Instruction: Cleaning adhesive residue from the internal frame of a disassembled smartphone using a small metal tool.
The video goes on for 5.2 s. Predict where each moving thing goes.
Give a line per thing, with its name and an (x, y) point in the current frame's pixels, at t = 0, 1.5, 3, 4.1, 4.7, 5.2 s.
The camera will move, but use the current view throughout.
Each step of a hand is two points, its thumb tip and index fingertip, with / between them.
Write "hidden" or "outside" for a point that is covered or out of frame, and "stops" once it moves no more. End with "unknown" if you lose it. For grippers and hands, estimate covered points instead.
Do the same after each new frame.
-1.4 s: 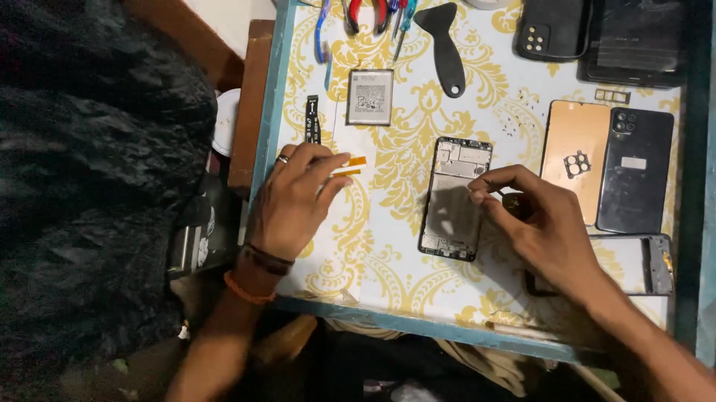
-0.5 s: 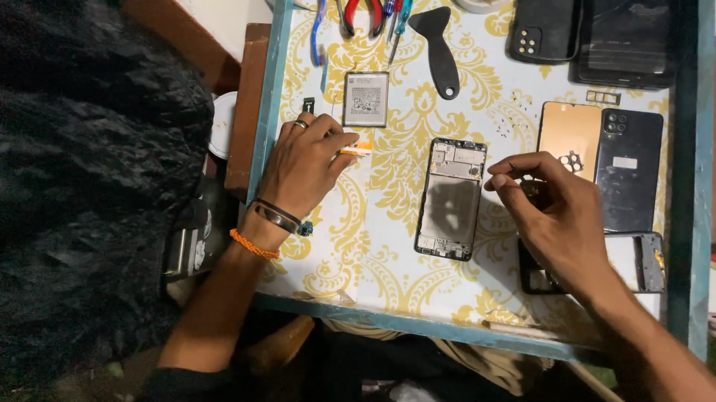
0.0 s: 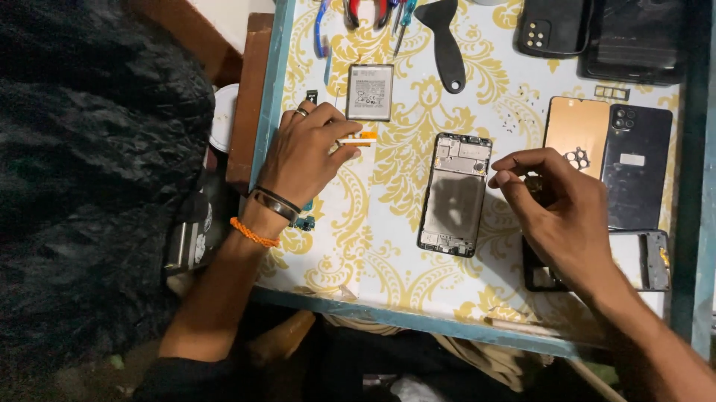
smartphone internal frame: (454, 194) (454, 196) (460, 234) (462, 218) (495, 199) (476, 171)
yellow-handled screwdriver: (534, 184) (604, 98) (340, 30) (419, 61) stops
left hand: (357, 153)/(359, 131) (425, 262)/(477, 166) (441, 296)/(485, 201) (437, 282)/(489, 189) (467, 160)/(480, 148) (445, 144)/(454, 136)
right hand: (500, 177)/(499, 171) (603, 106)/(615, 89) (357, 33)/(330, 32) (483, 118)/(470, 97) (533, 147)/(518, 135) (512, 175)/(499, 165)

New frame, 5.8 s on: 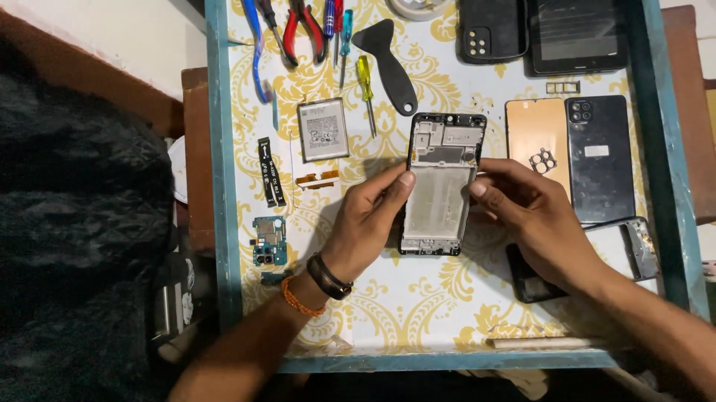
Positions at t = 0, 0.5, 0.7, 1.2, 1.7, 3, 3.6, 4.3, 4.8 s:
smartphone internal frame: (442, 185) (440, 195) (439, 193) (434, 213) (437, 235) (429, 223) (409, 223) (416, 227) (416, 233)
yellow-handled screwdriver: (367, 94) (367, 94) (367, 94) (367, 94) (367, 94) (465, 235) (465, 216) (458, 205) (449, 211)
left hand: (409, 180)/(411, 156) (449, 229)/(432, 158) (437, 243)/(423, 152) (424, 251)/(428, 183) (422, 269)/(431, 209) (410, 259)/(418, 197) (369, 217)/(401, 179) (402, 240)/(409, 172) (397, 231)/(410, 174)
right hand: (479, 191)/(468, 170) (486, 185)/(487, 178) (493, 177)/(498, 178) (534, 138)/(520, 147) (377, 79)/(380, 69) (469, 245)/(455, 232) (472, 216)/(472, 207) (460, 213)/(449, 203) (445, 219)/(437, 210)

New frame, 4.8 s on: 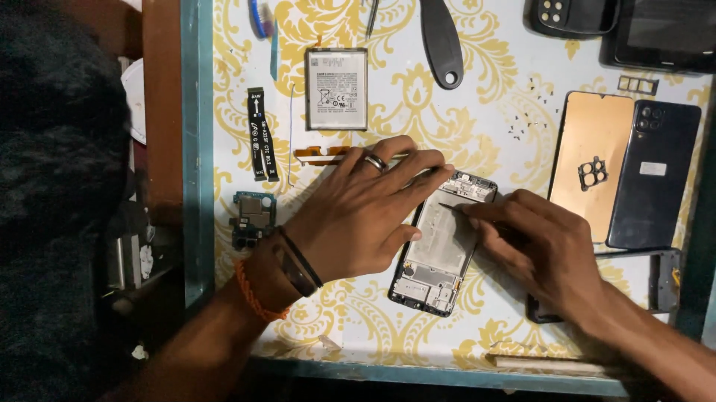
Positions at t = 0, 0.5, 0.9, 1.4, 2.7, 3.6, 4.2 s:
yellow-handled screwdriver: (479, 216) (484, 222) (482, 221) (481, 224) (478, 226) (477, 234) (478, 218)
right hand: (478, 228)/(468, 214) (479, 227)/(471, 218) (481, 228)/(472, 221) (476, 236)/(470, 223) (474, 233)/(469, 226) (469, 243)/(462, 234) (475, 228)/(466, 222)

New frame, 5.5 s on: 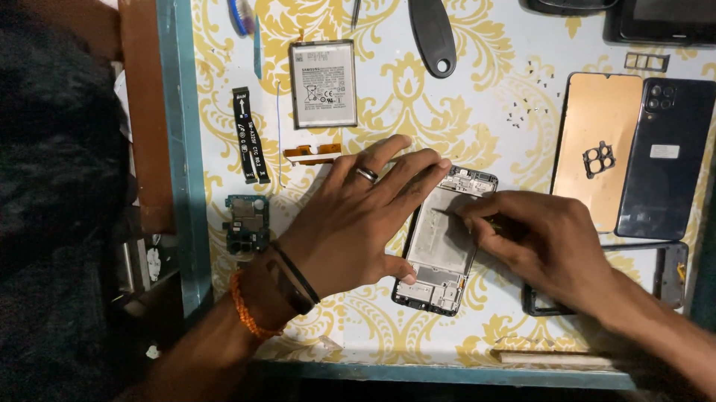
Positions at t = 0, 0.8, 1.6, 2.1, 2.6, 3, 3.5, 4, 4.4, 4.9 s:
right hand: (470, 228)/(463, 219) (477, 231)/(473, 223) (473, 243)/(468, 233) (471, 245)/(468, 236) (467, 242)/(464, 234) (468, 242)/(466, 234) (467, 244)/(461, 233) (468, 245)/(461, 233) (468, 243)/(465, 238) (467, 239)/(460, 232)

